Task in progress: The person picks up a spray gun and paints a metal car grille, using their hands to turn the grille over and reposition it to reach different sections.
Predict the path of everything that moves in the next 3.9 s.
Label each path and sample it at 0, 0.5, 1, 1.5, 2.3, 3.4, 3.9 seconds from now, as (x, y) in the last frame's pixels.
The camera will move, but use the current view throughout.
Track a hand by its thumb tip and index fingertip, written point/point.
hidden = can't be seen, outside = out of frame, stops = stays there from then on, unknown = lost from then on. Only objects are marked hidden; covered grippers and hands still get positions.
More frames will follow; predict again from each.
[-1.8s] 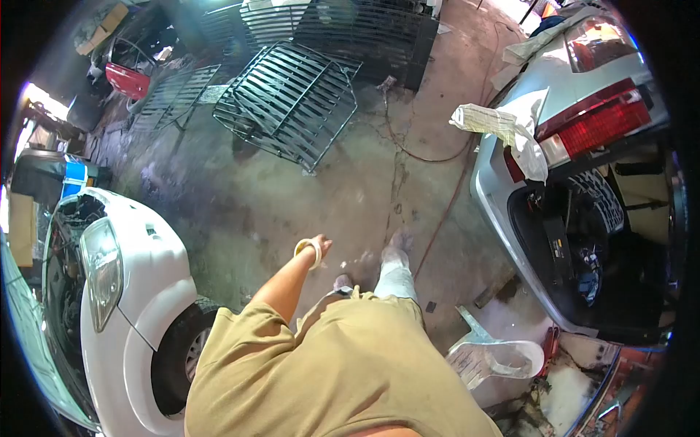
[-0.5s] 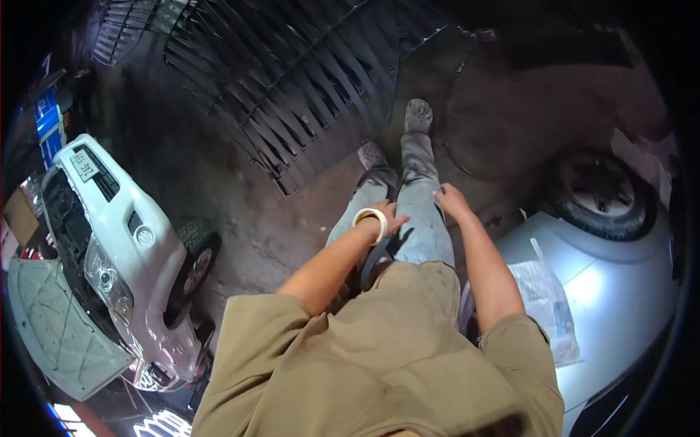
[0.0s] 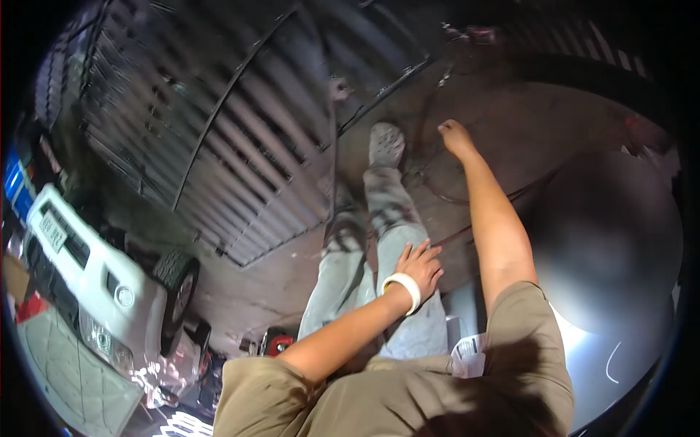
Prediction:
paint spray gun with metal cup: (464, 38) (464, 39) (466, 113) (487, 363) outside outside outside
red air hose: (437, 193) (437, 193) (468, 217) (475, 273) (411, 322) (350, 320) (477, 285)
left hand: (439, 273)/(435, 269) (450, 265)/(445, 258) (437, 272)/(435, 260) (293, 307)/(289, 291) (260, 337)/(257, 328) (362, 362)/(360, 357) (600, 305)/(582, 311)
right hand: (437, 124)/(443, 125) (448, 62)/(452, 58) (442, 135)/(443, 133) (435, 372)/(464, 359) outside/(356, 431) outside outside

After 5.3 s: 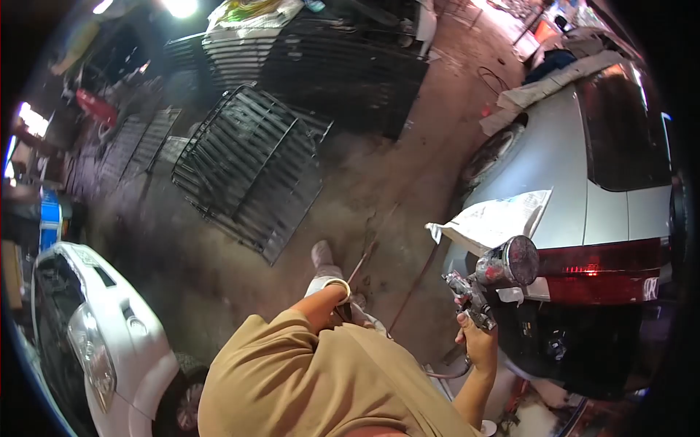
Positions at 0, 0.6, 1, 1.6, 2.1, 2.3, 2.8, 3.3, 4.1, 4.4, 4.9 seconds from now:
paint spray gun with metal cup: (483, 286) (265, 336) (170, 373) (115, 247) (108, 200) (102, 190) (106, 166) (133, 140) (127, 148) (124, 156) (120, 167)
red air hose: (363, 258) (244, 367) (218, 414) (157, 316) (122, 251) (111, 238) (112, 209) (126, 169) (121, 175) (118, 178) (117, 181)
left hand: (337, 302)/(338, 300) (254, 403)/(256, 408) (222, 413)/(228, 412) (169, 314)/(172, 313) (122, 239)/(124, 235) (114, 224)/(115, 222) (118, 212)/(123, 211) (123, 226)/(126, 239) (125, 216)/(127, 219) stops
right hand: (458, 316)/(462, 301) (268, 370)/(261, 344) (184, 397)/(171, 377) (121, 277)/(123, 265) (106, 218)/(110, 222) (99, 205)/(103, 208) (103, 177)/(105, 181) (129, 148)/(131, 152) (124, 156)/(126, 158) (121, 163)/(123, 165) (116, 174)/(120, 172)

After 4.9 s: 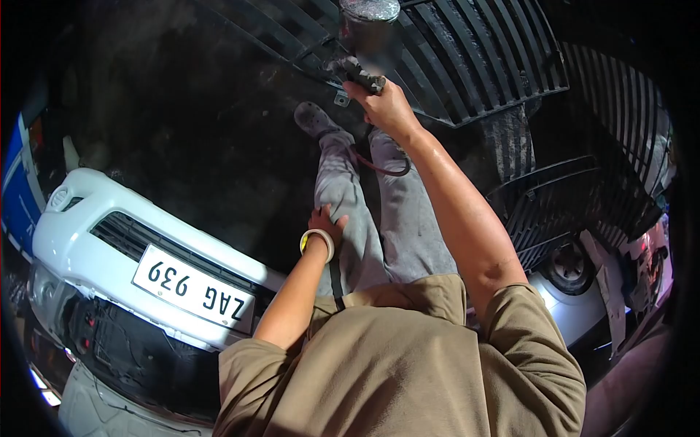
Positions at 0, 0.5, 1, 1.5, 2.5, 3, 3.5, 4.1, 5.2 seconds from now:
paint spray gun with metal cup: (360, 52) (382, 78) (362, 69) (381, 52) (424, 35) (461, 26) (475, 22) (482, 19) (536, 21)
red air hose: (387, 173) (409, 172) (405, 173) (388, 165) (382, 156) (444, 124) (462, 115) (440, 97) (490, 81)
left hand: (346, 219)/(327, 204) (343, 214)/(328, 203) (285, 83)/(321, 83) (259, 65)/(297, 62) (325, 50)/(324, 45) (393, 9)/outside (420, 6)/outside (428, 7)/outside outside
right hand: (345, 87)/(350, 72) (380, 110)/(384, 93) (354, 98)/(357, 83) (361, 74)/(368, 60) (399, 52)/(394, 57) (441, 30)/(437, 45) (459, 22)/(453, 42) (462, 13)/(454, 23) (527, 14)/(513, 15)

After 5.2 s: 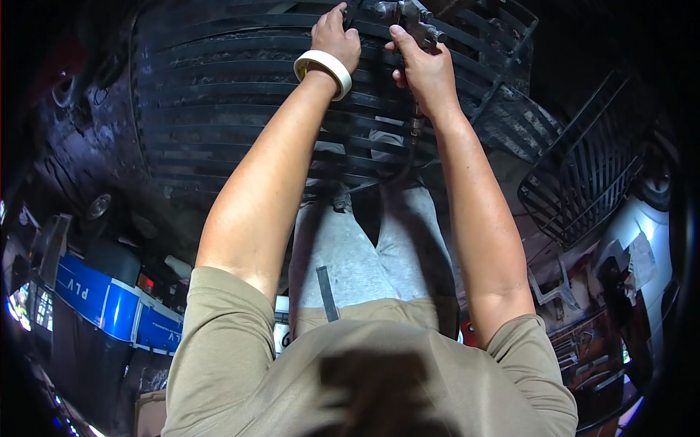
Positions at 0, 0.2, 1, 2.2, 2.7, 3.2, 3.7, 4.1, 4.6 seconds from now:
paint spray gun with metal cup: (413, 17) (420, 9) outside outside outside outside (343, 27) (338, 63) (328, 120)
red air hose: (407, 169) (417, 164) (418, 135) (410, 167) (400, 184) (386, 191) (356, 226) (341, 243) (341, 267)
left hand: (349, 30)/(337, 3) (357, 18)/outside (411, 172)/(400, 157) (395, 215)/(399, 210) (368, 223)/(368, 210) (352, 237)/(347, 218) (307, 255)/(295, 224) (291, 250)/(282, 220) (284, 245)/(277, 223)
right hand: (395, 28)/(389, 38) (400, 20)/(395, 31) outside outside outside (333, 21)/(360, 25) (323, 65)/(339, 60) (314, 98)/(333, 99) (310, 154)/(328, 153)

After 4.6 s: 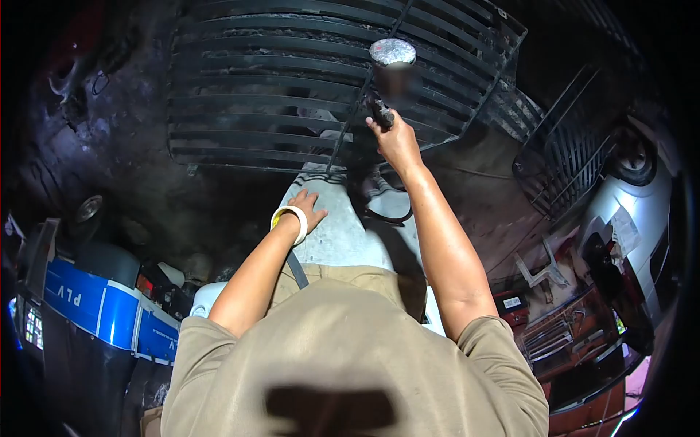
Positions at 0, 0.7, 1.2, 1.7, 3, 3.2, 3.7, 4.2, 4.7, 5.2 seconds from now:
paint spray gun with metal cup: (384, 94) (394, 141) (405, 161) (382, 174) (354, 168) (361, 148) (372, 102) (371, 114) (379, 99) (398, 62)
red air hose: (394, 220) (371, 192) (377, 219) (330, 229) (289, 234) (292, 226) (311, 210) (330, 209) (340, 201) (356, 177)
left hand: (324, 214)/(313, 195) (327, 249)/(309, 228) (276, 268)/(250, 248) (204, 230)/(191, 212) (189, 215)/(183, 198) (190, 214)/(184, 197) (191, 213)/(186, 198) (209, 214)/(200, 200) (219, 215)/(208, 201) (223, 216)/(213, 204)
right hand: (369, 120)/(380, 122) (379, 163)/(387, 165) (391, 186)/(394, 183) (360, 184)/(371, 176) (325, 171)/(341, 166) (328, 154)/(346, 150) (343, 113)/(364, 107) (342, 125)/(360, 119) (351, 113)/(364, 111) (368, 74)/(378, 75)

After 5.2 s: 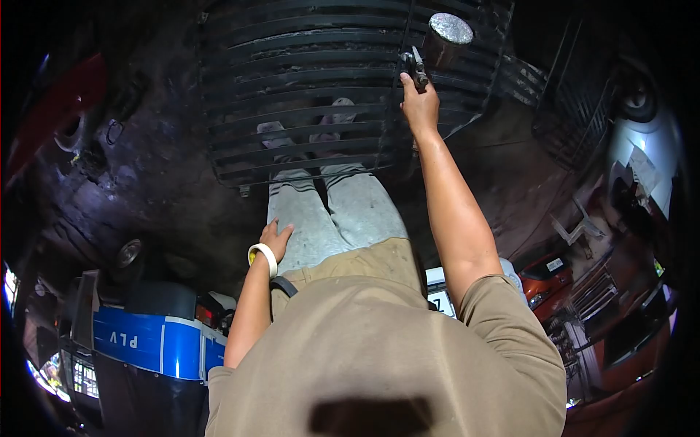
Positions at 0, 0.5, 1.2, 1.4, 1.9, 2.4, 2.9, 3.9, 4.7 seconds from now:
paint spray gun with metal cup: (424, 60) (431, 38) (444, 1) outside outside outside outside outside (446, 17)
red air hose: (411, 166) (417, 155) (423, 140) (430, 131) (416, 130) (400, 116) (386, 100) (414, 78) (425, 96)
right hand: (403, 75)/(409, 74) (409, 49)/(412, 59) (422, 12)/(425, 22) (426, 1)/(429, 13) outside outside outside outside (427, 21)/(425, 25)

